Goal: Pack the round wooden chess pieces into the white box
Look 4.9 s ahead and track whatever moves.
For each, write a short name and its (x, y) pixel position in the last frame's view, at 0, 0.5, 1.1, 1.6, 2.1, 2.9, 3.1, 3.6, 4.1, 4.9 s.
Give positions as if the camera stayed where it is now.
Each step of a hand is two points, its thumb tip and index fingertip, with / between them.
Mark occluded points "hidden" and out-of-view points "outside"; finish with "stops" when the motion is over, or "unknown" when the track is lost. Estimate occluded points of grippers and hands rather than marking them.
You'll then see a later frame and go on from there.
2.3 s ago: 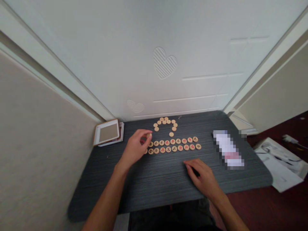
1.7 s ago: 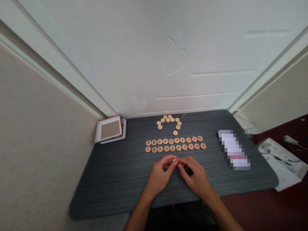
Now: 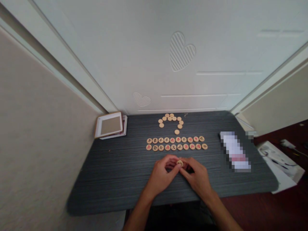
round wooden chess piece: (180, 164) (151, 157) (148, 155) stops
round wooden chess piece: (177, 132) (177, 132) (177, 132) (177, 132) (173, 132) (172, 162) (172, 163) (171, 164) (168, 162) (155, 155)
left hand: (181, 164)/(181, 162) (153, 159)/(155, 155) (149, 159)/(149, 153) (148, 160)/(148, 153) (146, 161)/(146, 154) (172, 164)/(173, 160) (170, 163)/(173, 161) (171, 164)/(171, 162) (169, 163)/(169, 161) (155, 164)/(157, 157)
right hand: (180, 167)/(179, 161) (181, 166)/(177, 159) (182, 166)/(177, 161) (177, 132)/(182, 130) (174, 132)/(175, 129) (174, 166)/(173, 161) (173, 168)/(172, 162) (173, 168)/(171, 163) (173, 166)/(169, 162) (174, 166)/(169, 166)

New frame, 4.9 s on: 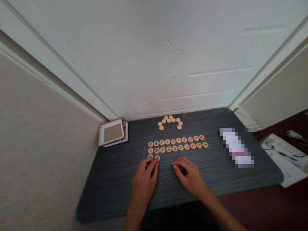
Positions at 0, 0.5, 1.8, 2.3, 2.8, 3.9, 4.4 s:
round wooden chess piece: (180, 123) (180, 123) hidden (183, 162) (178, 163) (170, 163) (165, 158)
left hand: (158, 167)/(160, 159) (157, 166)/(159, 157) (157, 171)/(160, 166) (178, 166)/(178, 161) (177, 164)/(176, 160) (163, 166)/(164, 164) (154, 168)/(156, 167)

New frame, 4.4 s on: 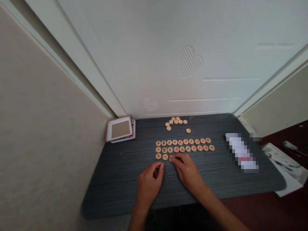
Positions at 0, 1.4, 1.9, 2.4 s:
round wooden chess piece: (188, 130) (192, 143) (185, 163) (182, 162)
left hand: (163, 167)/(164, 166) (168, 170)/(169, 169) (180, 165)/(183, 165) (182, 165)/(182, 162)
right hand: (176, 164)/(169, 157) (191, 145)/(188, 141) (186, 163)/(182, 161) (185, 163)/(179, 158)

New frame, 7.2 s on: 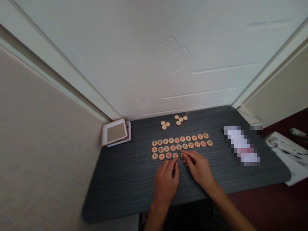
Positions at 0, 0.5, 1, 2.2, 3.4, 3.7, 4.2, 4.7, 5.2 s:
round wooden chess piece: (163, 123) (163, 123) (163, 123) (163, 123) (163, 123) (163, 123) (165, 122) (168, 121) (196, 150)
left hand: (176, 166)/(179, 160) (176, 166)/(178, 158) (176, 165)/(178, 158) (170, 167)/(172, 157) (166, 166)/(169, 158) (162, 149)/(166, 145) (161, 128)/(167, 122) (170, 126)/(171, 123) (197, 151)/(199, 148)
right hand: (185, 157)/(180, 153) (186, 158)/(181, 156) (187, 163)/(181, 155) (185, 168)/(175, 158) (186, 164)/(179, 157) (193, 162)/(190, 161) (199, 160)/(203, 170) (195, 159)/(200, 168) (201, 160)/(203, 147)

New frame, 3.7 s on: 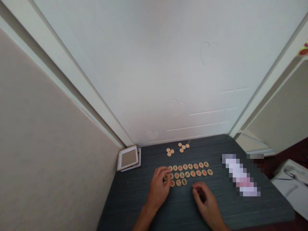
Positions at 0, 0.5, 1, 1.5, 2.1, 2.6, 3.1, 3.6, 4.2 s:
round wooden chess piece: (168, 150) (170, 150) (173, 149) (196, 178) (195, 184) (194, 189) (191, 181) stops
left hand: (168, 176)/(171, 172) (167, 155)/(172, 149) (175, 154)/(176, 150) (196, 180)/(199, 176) (199, 193)/(200, 189) (194, 190)/(194, 189) (187, 193)/(188, 195) (173, 152)/(174, 149) (177, 155)/(175, 149)
right hand: (195, 191)/(193, 190) (200, 189)/(205, 200) (197, 188)/(202, 197) (201, 189)/(202, 176) (200, 200)/(192, 191) (197, 196)/(193, 191) (194, 188)/(191, 184) (200, 192)/(193, 184) (193, 156)/(188, 152)

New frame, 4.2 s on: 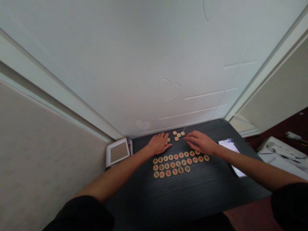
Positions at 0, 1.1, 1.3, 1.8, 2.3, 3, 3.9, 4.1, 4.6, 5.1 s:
round wooden chess piece: (168, 139) hidden hidden (170, 142) hidden hidden (201, 160) (201, 162) (197, 167) (193, 167)
left hand: (172, 145)/(169, 138) (173, 145)/(171, 143) (173, 146)/(171, 141) (165, 145)/(161, 142) (158, 146)/(154, 143) (159, 144)/(154, 145) stops
right hand: (189, 144)/(183, 141) (178, 143)/(172, 136) (178, 144)/(173, 137) (169, 149)/(168, 141) (167, 147)/(167, 144) (188, 156)/(185, 157) (201, 160)/(196, 155) (201, 164)/(197, 161) (197, 167)/(193, 165) (194, 166)/(196, 169)

